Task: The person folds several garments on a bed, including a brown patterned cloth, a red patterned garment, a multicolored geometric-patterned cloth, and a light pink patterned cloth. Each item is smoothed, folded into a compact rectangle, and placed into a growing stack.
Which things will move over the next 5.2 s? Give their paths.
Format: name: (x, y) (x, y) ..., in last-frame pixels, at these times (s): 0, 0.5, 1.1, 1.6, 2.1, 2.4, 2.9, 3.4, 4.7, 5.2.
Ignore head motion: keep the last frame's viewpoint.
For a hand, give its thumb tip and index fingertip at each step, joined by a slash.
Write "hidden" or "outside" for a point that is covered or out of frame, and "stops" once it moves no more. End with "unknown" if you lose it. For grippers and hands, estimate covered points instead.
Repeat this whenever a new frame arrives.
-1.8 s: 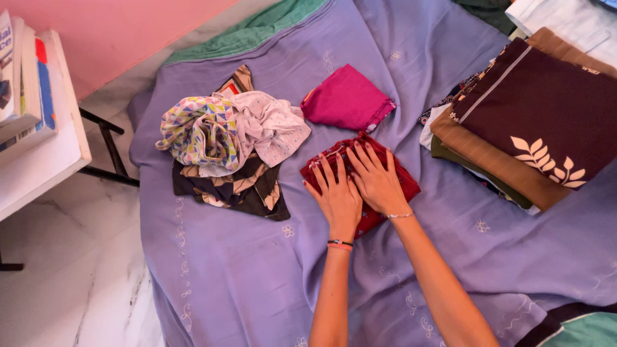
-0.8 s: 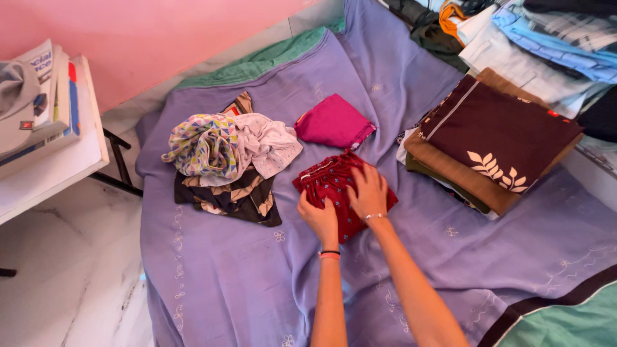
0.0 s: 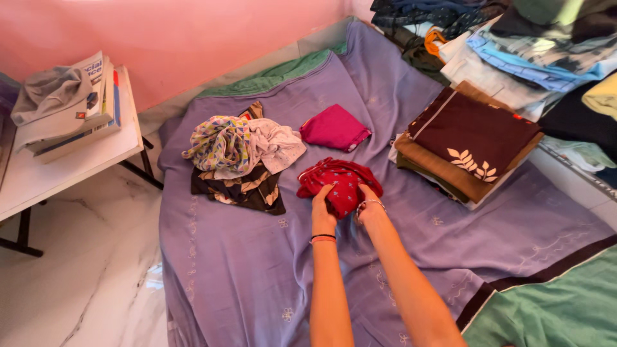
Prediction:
red patterned garment: (340, 183) (361, 116) (467, 131) (483, 130) stops
multicolored geometric-patterned garment: (220, 146) (220, 146) (220, 146) (220, 146) (220, 146) (220, 146) (220, 146) (220, 146) (214, 137) (244, 122)
left hand: (331, 185)/(332, 179) (362, 122)/(357, 105) (434, 132)/(432, 124) (443, 129)/(419, 118) (465, 125)/(457, 99) (464, 124)/(456, 99) (465, 126)/(456, 100) (337, 144)/(330, 137) (247, 137)/(230, 138) (265, 128)/(251, 130)
right hand: (357, 180)/(359, 190) (408, 107)/(418, 99) (512, 131)/(521, 121) (537, 121)/(567, 103) (470, 128)/(460, 103) (470, 129)/(463, 103) (469, 128)/(462, 103) (395, 124)/(391, 112) (296, 157)/(285, 154) (285, 116)/(280, 127)

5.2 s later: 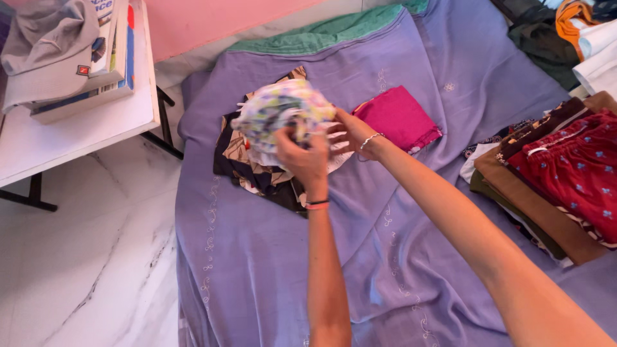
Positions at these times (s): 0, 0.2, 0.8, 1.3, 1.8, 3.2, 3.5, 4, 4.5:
multicolored geometric-patterned garment: (284, 116) (337, 128) (357, 175) (399, 195) (394, 212) (397, 217) (416, 216) (477, 219) (511, 221)
light pink patterned cloth: (313, 154) (299, 141) stops
left hand: (312, 134)/(295, 132) (374, 155)/(355, 141) (398, 193)/(379, 176) (347, 226)/(345, 224) (342, 211)/(328, 203) (313, 204)/(313, 201) (293, 200)/(297, 191) (296, 209)/(299, 207) (352, 223)/(349, 220)
right hand: (335, 113)/(325, 124) (368, 124)/(355, 140) (401, 193)/(405, 190) (465, 196)/(459, 195) (452, 216)/(457, 217) (480, 213)/(472, 213) (528, 218)/(532, 206) outside outside

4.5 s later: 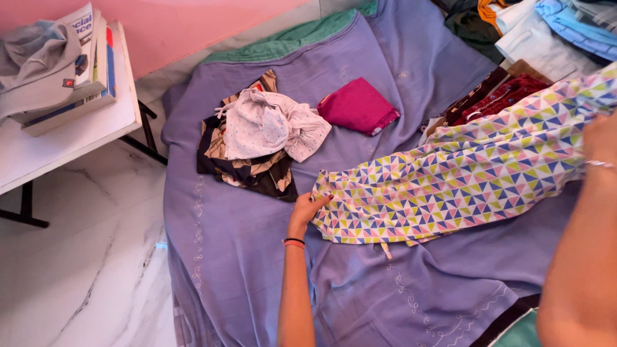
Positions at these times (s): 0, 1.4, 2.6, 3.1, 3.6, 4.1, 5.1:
multicolored geometric-patterned garment: (463, 175) (476, 163) (447, 179) (452, 175) (459, 180) (456, 177) (461, 174)
left hand: (329, 198)/(327, 197) (373, 248)/(384, 259) (292, 196)/(298, 175) (307, 198)/(307, 181) (318, 204)/(311, 176) (326, 208)/(326, 209) (319, 208)/(324, 196)
right hand: (575, 118)/(590, 108) (423, 215)/(414, 199) (403, 195)/(384, 188) (436, 215)/(412, 196) (437, 233)/(455, 235) (345, 210)/(358, 187) (364, 199)/(352, 190)

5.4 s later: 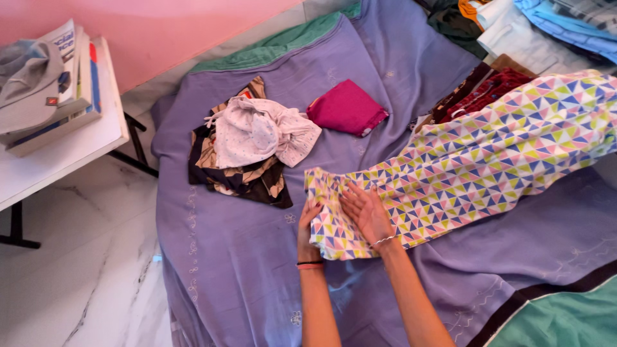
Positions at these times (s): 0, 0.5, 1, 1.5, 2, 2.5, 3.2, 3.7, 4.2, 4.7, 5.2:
multicolored geometric-patterned garment: (458, 169) (502, 147) (499, 150) (493, 151) (491, 152) (491, 155) (471, 156) (350, 193) (352, 212) (361, 213) (364, 217)
left hand: (319, 207)/(322, 191) (445, 178)/(423, 143) (377, 174)/(375, 174) (381, 155)/(382, 155) (377, 151)/(374, 150) (399, 201)/(381, 199) (340, 184)/(356, 167) (248, 217)/(263, 199) (271, 234)/(279, 228) (285, 236)/(285, 231) (283, 236)/(261, 227)
right hand: (374, 188)/(348, 185) (444, 161)/(440, 166) (439, 153)/(449, 140) (423, 215)/(446, 217) (443, 228)/(446, 234) (548, 178)/(551, 180) (566, 172)/(577, 135) (422, 204)/(453, 166) (425, 187)/(452, 186) (429, 199)/(460, 188) (350, 219)/(361, 203)

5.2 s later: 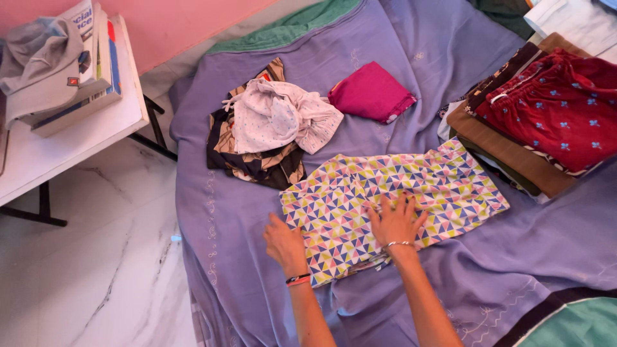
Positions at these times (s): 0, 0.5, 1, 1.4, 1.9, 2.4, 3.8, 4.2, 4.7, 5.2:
multicolored geometric-patterned garment: (386, 207) (387, 206) (391, 210) (394, 209) (394, 206) (396, 204) (421, 196) (434, 194) stops
left hand: (301, 226)/(278, 216) (342, 167)/(334, 155) (353, 199)/(355, 188) (361, 188)/(357, 181) (363, 193)/(362, 176) (342, 194)/(336, 172) (391, 170)/(371, 146) (462, 166)/(438, 139) (435, 182)/(426, 162) (443, 194)/(421, 171)
right hand: (371, 209)/(383, 192) (364, 164)/(365, 152) (390, 171)/(385, 165) (424, 162)/(414, 143) (431, 144)/(432, 141) (344, 191)/(343, 169) (392, 197)/(383, 179) (485, 173)/(456, 161) (458, 159)/(460, 154) (457, 152)/(463, 144)

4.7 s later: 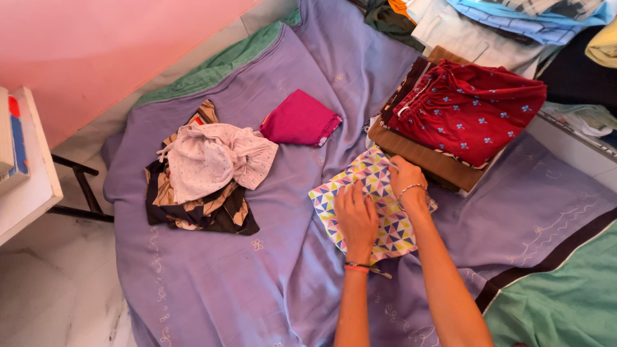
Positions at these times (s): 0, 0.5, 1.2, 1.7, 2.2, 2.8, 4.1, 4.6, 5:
multicolored geometric-patterned garment: (374, 204) (374, 203) (374, 203) (373, 207) (368, 208) (352, 218) (357, 214) stops
left hand: (369, 196)/(357, 179) (379, 206)/(357, 187) (361, 216)/(341, 197) (341, 217)/(328, 214) (331, 212)/(336, 203) (319, 215)/(299, 200) (348, 208)/(327, 189) (352, 209)/(327, 190) (347, 209)/(329, 189)
right hand: (391, 169)/(393, 164) (387, 164)/(391, 155) (377, 190)/(380, 167) (386, 188)/(409, 168) (385, 182)/(399, 177) (378, 193)/(383, 172) (383, 193)/(392, 192) (390, 196)/(398, 198) (347, 186)/(350, 163)

